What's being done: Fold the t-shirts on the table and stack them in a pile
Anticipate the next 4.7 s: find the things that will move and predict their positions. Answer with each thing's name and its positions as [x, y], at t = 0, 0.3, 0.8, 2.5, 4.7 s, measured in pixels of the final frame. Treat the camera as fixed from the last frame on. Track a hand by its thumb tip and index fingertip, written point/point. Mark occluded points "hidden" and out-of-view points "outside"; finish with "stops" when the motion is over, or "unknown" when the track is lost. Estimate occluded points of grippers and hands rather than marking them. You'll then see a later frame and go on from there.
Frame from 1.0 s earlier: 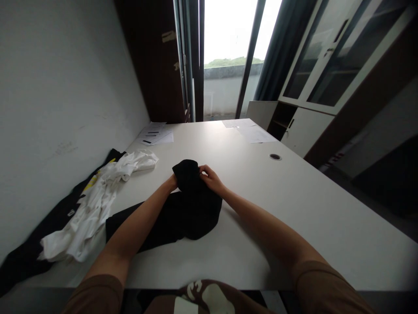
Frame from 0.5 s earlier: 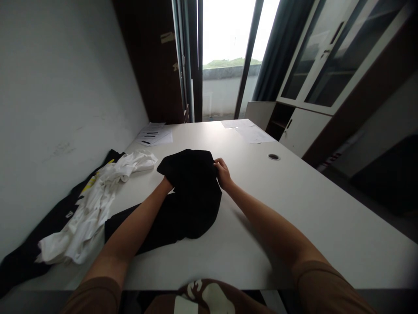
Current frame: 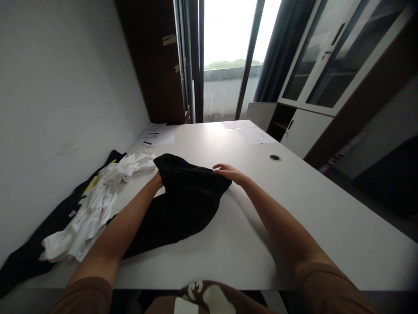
black t-shirt with pink lettering: [183, 202] [182, 197] [184, 192] [172, 197] [281, 234]
left hand: [171, 162]/[171, 167] [160, 154]/[160, 156] [154, 154]/[152, 156] [173, 167]/[175, 167] [247, 191]/[250, 190]
right hand: [213, 173]/[214, 171] [218, 173]/[222, 172] [234, 157]/[234, 158] [204, 169]/[205, 174] outside

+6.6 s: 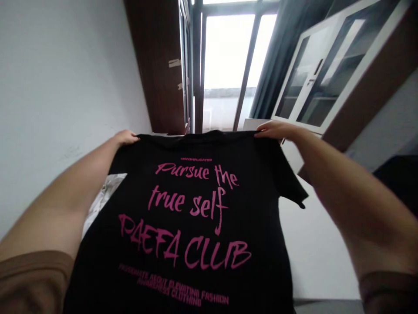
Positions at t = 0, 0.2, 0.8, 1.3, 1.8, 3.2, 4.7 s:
black t-shirt with pink lettering: [189, 229] [187, 229] [179, 226] [175, 227] [175, 228] [180, 198] [183, 198]
left hand: [141, 138]/[137, 140] [151, 151]/[150, 154] [144, 149]/[141, 151] [142, 151]/[140, 147] [170, 168]/[168, 161] [204, 184]/[209, 177] [302, 285]/[306, 279]
right hand: [244, 143]/[246, 141] [249, 150]/[249, 150] [222, 153]/[224, 155] [239, 166]/[244, 161] [241, 153]/[242, 152] [250, 187]/[245, 184] [250, 164]/[252, 160]

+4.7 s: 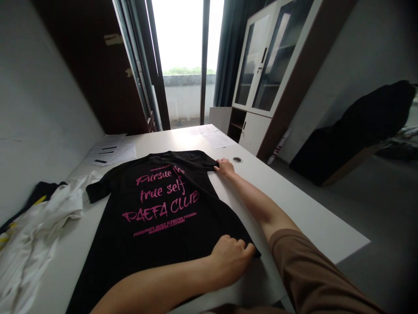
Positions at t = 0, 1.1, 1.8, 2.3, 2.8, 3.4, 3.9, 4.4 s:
black t-shirt with pink lettering: [163, 218] [165, 218] [167, 217] [168, 215] [158, 222] [151, 222] stops
left hand: [246, 260]/[249, 255] [242, 246]/[237, 247] [248, 253]/[246, 251] [240, 241]/[237, 247] [195, 267]/[195, 275] [159, 279]/[161, 291] [159, 281]/[153, 295] [171, 282]/[177, 248]
right hand: [215, 167]/[217, 162] [205, 169]/[203, 166] [221, 154]/[219, 153] [215, 146]/[213, 143] [177, 134]/[179, 129] [142, 159]/[146, 155] [143, 161]/[139, 160] [143, 175]/[144, 169]

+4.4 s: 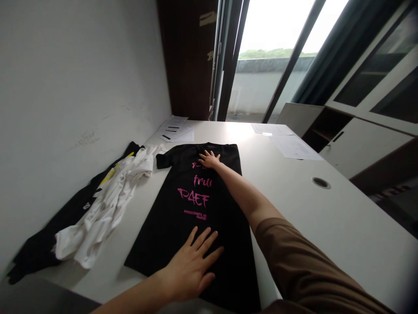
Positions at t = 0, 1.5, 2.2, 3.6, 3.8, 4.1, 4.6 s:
black t-shirt with pink lettering: [199, 208] [199, 206] [196, 208] [217, 206] [218, 206] [218, 204] [218, 202]
left hand: [213, 278]/[226, 250] [156, 216]/[155, 203] [145, 237]/[148, 219] [213, 284]/[230, 276] [213, 279]/[231, 273] [224, 276]/[233, 266] [218, 262]/[227, 236]
right hand: [198, 161]/[200, 155] [222, 155]/[225, 152] [163, 161]/[162, 153] unknown

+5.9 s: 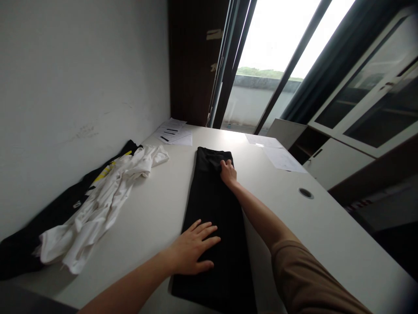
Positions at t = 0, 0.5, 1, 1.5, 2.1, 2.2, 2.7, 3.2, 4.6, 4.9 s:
black t-shirt with pink lettering: [215, 208] [214, 208] [212, 211] [212, 211] [212, 211] [212, 211] [212, 211] [213, 210] [213, 268] [214, 243]
left hand: [215, 269]/[222, 241] [220, 280]/[229, 246] [222, 292]/[233, 255] [220, 296]/[237, 268] [215, 233]/[220, 216] [211, 211]/[213, 198] [209, 185]/[207, 176] [198, 224]/[206, 211] unknown
right hand: [224, 170]/[221, 164] [214, 161]/[210, 159] [210, 161]/[212, 157] [229, 211]/[222, 199] [250, 291]/[230, 263] [250, 295]/[227, 268] [240, 302]/[219, 275] [247, 289]/[230, 270] outside unknown

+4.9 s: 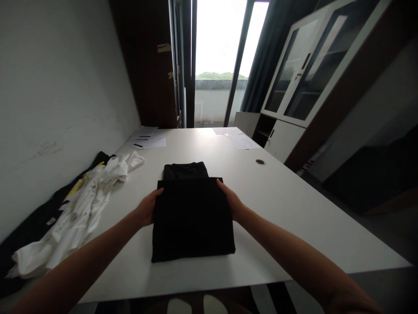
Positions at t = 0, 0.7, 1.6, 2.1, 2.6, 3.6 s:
black t-shirt with pink lettering: [193, 215] [190, 189] [190, 192] stops
left hand: [167, 191]/[174, 198] [172, 158]/[177, 163] [182, 169]/[181, 164] [184, 170]/[182, 164] [188, 181]/[185, 173] [177, 185]/[173, 176]

